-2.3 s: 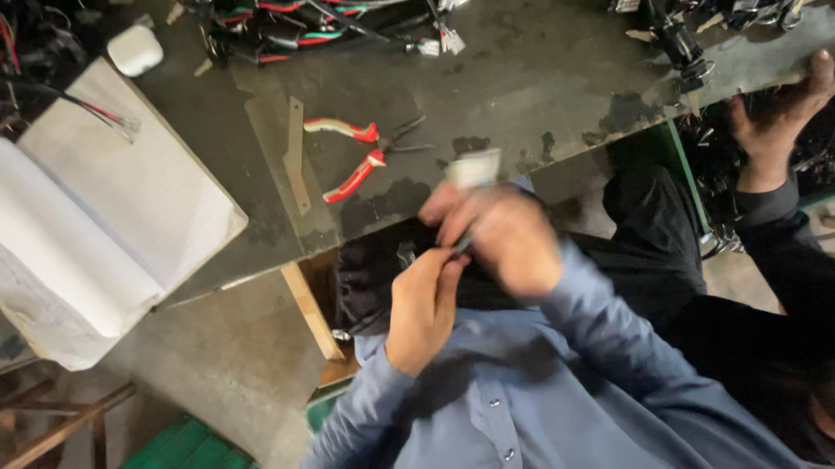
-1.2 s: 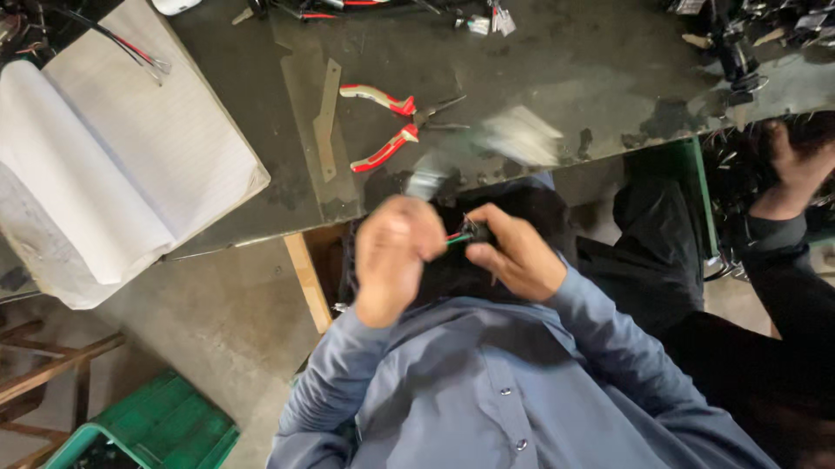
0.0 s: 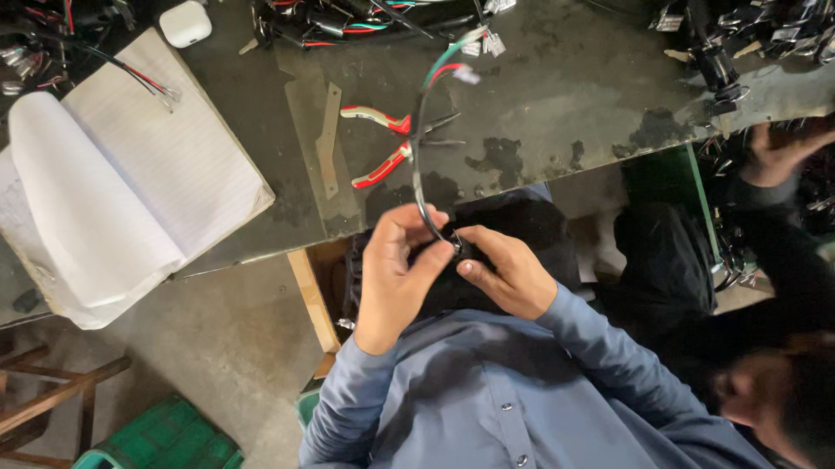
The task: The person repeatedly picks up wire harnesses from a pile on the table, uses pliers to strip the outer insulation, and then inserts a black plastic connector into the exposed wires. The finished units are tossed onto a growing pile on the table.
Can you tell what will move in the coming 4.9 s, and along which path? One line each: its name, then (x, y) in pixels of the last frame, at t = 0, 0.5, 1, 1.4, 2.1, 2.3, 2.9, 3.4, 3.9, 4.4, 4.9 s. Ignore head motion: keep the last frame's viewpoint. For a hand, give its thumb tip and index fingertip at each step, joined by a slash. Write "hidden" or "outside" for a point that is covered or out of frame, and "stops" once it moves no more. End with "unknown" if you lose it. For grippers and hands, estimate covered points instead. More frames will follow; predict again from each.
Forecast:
red and cream long-nose pliers: (403, 138) (403, 138) (403, 138) (403, 138) (403, 138) (403, 138) (405, 185) (473, 251) (452, 258) (460, 251) (459, 247)
black ignition switch wire harness: (419, 189) (361, 201) (418, 208) (408, 190) (402, 211) (408, 219) (462, 152) (438, 201) (432, 178) (431, 173) (429, 205)
left hand: (444, 239)/(429, 209) (379, 226)/(406, 225) (455, 249)/(437, 218) (454, 251)/(435, 222) (463, 250)/(469, 229) (459, 267)/(466, 251) (415, 192)/(400, 179) (492, 258)/(480, 243) (462, 264)/(446, 258) (473, 263)/(458, 255) (468, 258)/(457, 240)
right hand: (458, 265)/(457, 236) (457, 272)/(453, 246) (463, 272)/(458, 244) (466, 263)/(464, 229) (472, 251)/(479, 225) (476, 263)/(470, 258) (494, 218)/(493, 191) (498, 260)/(484, 226) (473, 250)/(467, 223) (477, 236)/(487, 210) (485, 254)/(493, 224)

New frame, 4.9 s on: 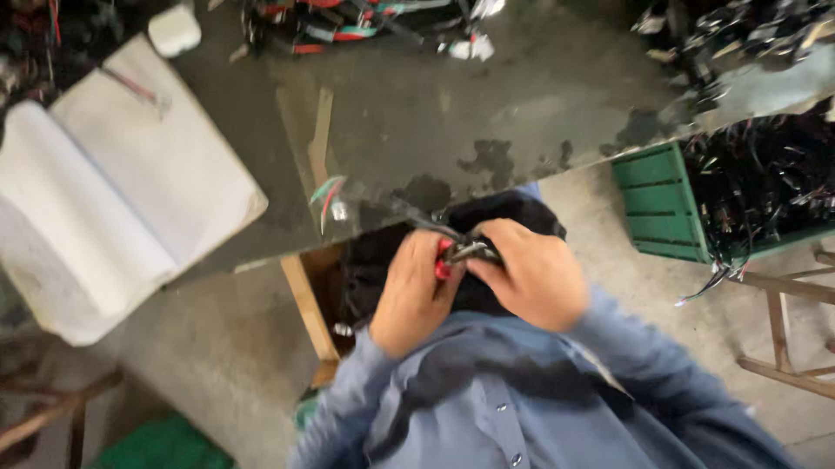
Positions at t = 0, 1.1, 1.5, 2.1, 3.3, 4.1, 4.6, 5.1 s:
red and cream long-nose pliers: (447, 257) (401, 117) stops
black ignition switch wire harness: hidden hidden outside (498, 257) (449, 236) (435, 242) (445, 270) (379, 266)
left hand: (456, 268)/(445, 251) (375, 35)/outside outside (478, 266)/(480, 266) (447, 255)/(457, 264) (430, 270)/(445, 286) (439, 293)/(458, 304) (382, 280)/(413, 285)
right hand: (473, 262)/(479, 233) (506, 278)/(507, 262) (465, 287)/(464, 268) (528, 237)/(515, 204) (443, 295)/(448, 272) (463, 304)/(453, 289) (453, 277)/(444, 287) (444, 291)/(441, 278)

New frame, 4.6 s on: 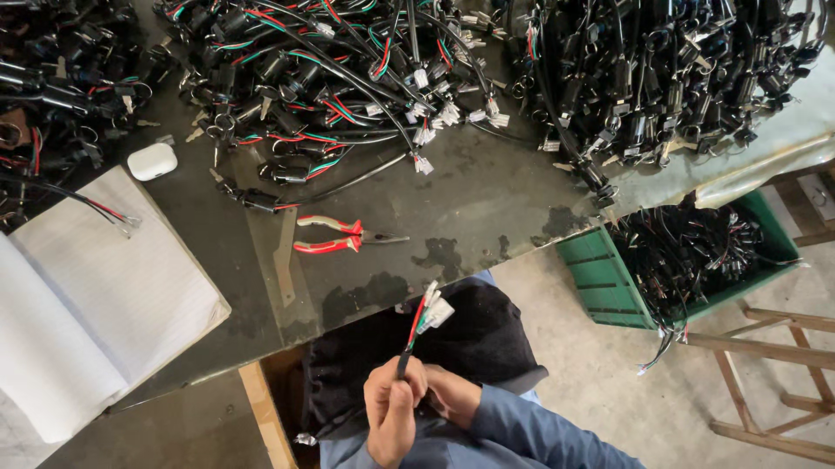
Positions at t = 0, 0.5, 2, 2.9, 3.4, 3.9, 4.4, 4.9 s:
red and cream long-nose pliers: (351, 236) (351, 236) (351, 236) (351, 236) (333, 247) (348, 381) (416, 351) (411, 355)
black ignition switch wire harness: (403, 365) (339, 368) (343, 354) (344, 360) (395, 269) (391, 281) (391, 286) (404, 288)
left hand: (397, 386)/(418, 396) (342, 380)/(372, 382) (417, 365)/(408, 345) (401, 380)/(404, 367) (347, 266)/(329, 227) (357, 389)/(363, 362) (433, 359)/(420, 341) (422, 366)/(414, 355)
right hand: (413, 371)/(405, 383) (404, 386)/(401, 373) (420, 367)/(421, 346) (412, 379)/(417, 378) (425, 324)/(424, 296) (428, 341)/(423, 317) (448, 338)/(432, 316) (439, 337)/(428, 312)

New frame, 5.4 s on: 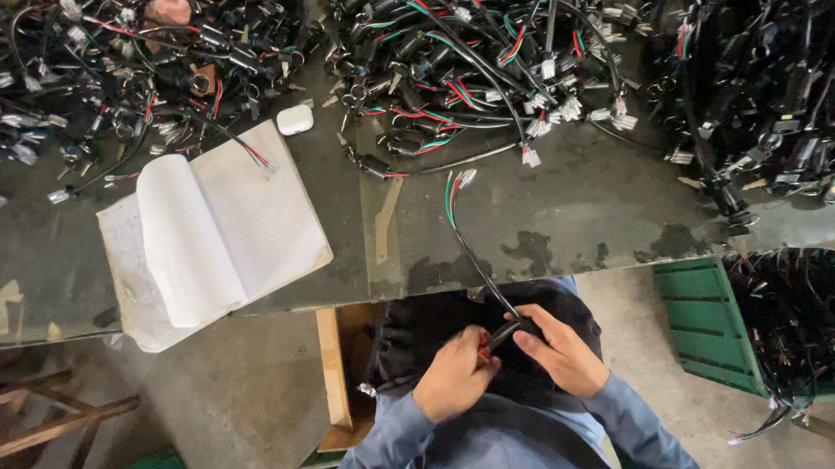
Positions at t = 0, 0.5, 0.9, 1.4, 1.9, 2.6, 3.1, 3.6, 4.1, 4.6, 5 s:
red and cream long-nose pliers: (488, 347) (488, 345) (502, 342) (478, 368) (494, 328) (501, 337) (491, 338) (503, 354) (492, 361) (489, 227) (489, 227)
black ignition switch wire harness: (481, 274) (476, 274) (467, 298) (525, 268) (486, 269) (458, 321) (482, 297) (453, 323) (471, 293) (555, 296) hidden
black ignition switch wire harness: (441, 167) (441, 167) (441, 167) (441, 167) (441, 167) (441, 167) (441, 167) (441, 167) (441, 167) (441, 183) (448, 215)
left hand: (495, 362)/(483, 345) (500, 361)/(484, 345) (516, 352)/(516, 331) (493, 379)/(475, 376) (503, 346)/(488, 333) (516, 339)/(509, 318) (497, 352)/(492, 329) (506, 366)/(512, 336) (506, 368)/(489, 356) (459, 200)/(454, 174) (442, 248)/(436, 244)
right hand: (513, 335)/(510, 313) (511, 335)/(518, 310) (528, 363)/(525, 361) (540, 331)/(548, 310) (517, 328)/(529, 307) (521, 375)/(515, 346) (516, 356)/(519, 346) (508, 397)/(513, 376) (502, 361)/(514, 338) (538, 308)/(559, 279) (509, 330)/(504, 306)

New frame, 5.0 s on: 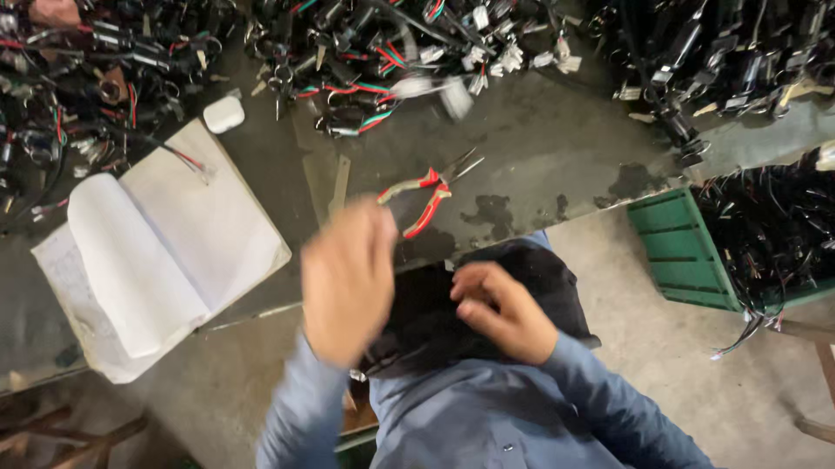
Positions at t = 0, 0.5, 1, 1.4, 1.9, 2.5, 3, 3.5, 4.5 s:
red and cream long-nose pliers: (434, 186) (434, 186) (434, 186) (434, 186) (434, 186) (434, 186) (434, 186) (434, 186) (457, 336)
black ignition switch wire harness: (372, 202) (483, 313) (332, 296) (386, 254) (373, 258) (371, 271) (386, 324) (385, 304) (435, 262)
left hand: (382, 232)/(377, 228) (477, 326)/(473, 320) (342, 299)/(369, 305) (444, 309)/(439, 287) (448, 308)/(436, 286) (453, 323)/(437, 309) (457, 326)/(453, 309) (461, 349)/(468, 318) (474, 350)/(465, 333)
right hand: (470, 303)/(463, 278) (535, 259)/(521, 272) (452, 331)/(454, 326) (462, 320)/(459, 298) (463, 329)/(458, 298) (456, 338)/(450, 307) (464, 333)/(463, 313) (466, 336)/(469, 322) (489, 328)/(476, 296)

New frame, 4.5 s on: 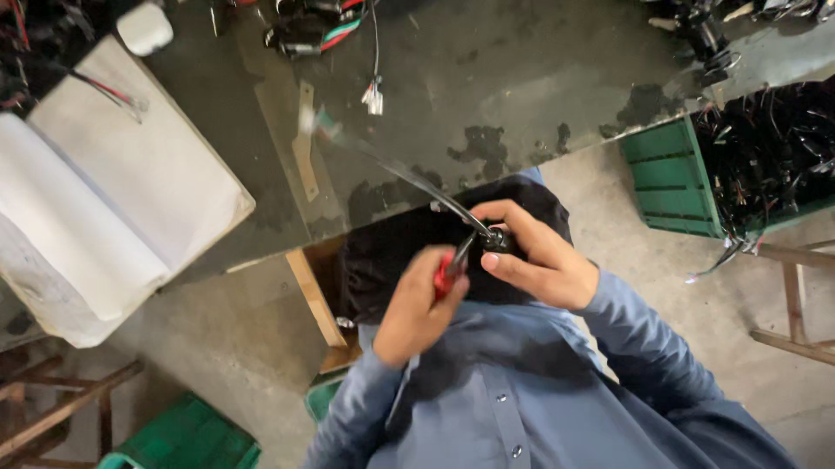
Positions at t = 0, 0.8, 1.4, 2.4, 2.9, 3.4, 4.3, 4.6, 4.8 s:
red and cream long-nose pliers: (450, 271) (443, 255) (443, 255) (401, 85) stops
black ignition switch wire harness: (424, 186) (411, 181) (411, 223) hidden hidden hidden hidden hidden hidden
black ignition switch wire harness: hidden hidden hidden outside (387, 181) (467, 224) (467, 238) (376, 207) (340, 245)
left hand: (467, 283)/(456, 265) (458, 261)/(440, 256) (469, 252)/(455, 226) outside (369, 209)/(375, 189) (450, 240)/(464, 239) (464, 245)/(458, 246) (374, 248)/(404, 250) (327, 251)/(372, 258)
right hand: (485, 260)/(470, 225) (472, 235)/(469, 210) (481, 272)/(483, 246) (484, 214)/(499, 185) (462, 208)/(464, 190) (473, 225)/(459, 193) (506, 183)/(490, 184) (449, 258)/(444, 247) (451, 259)/(449, 242)

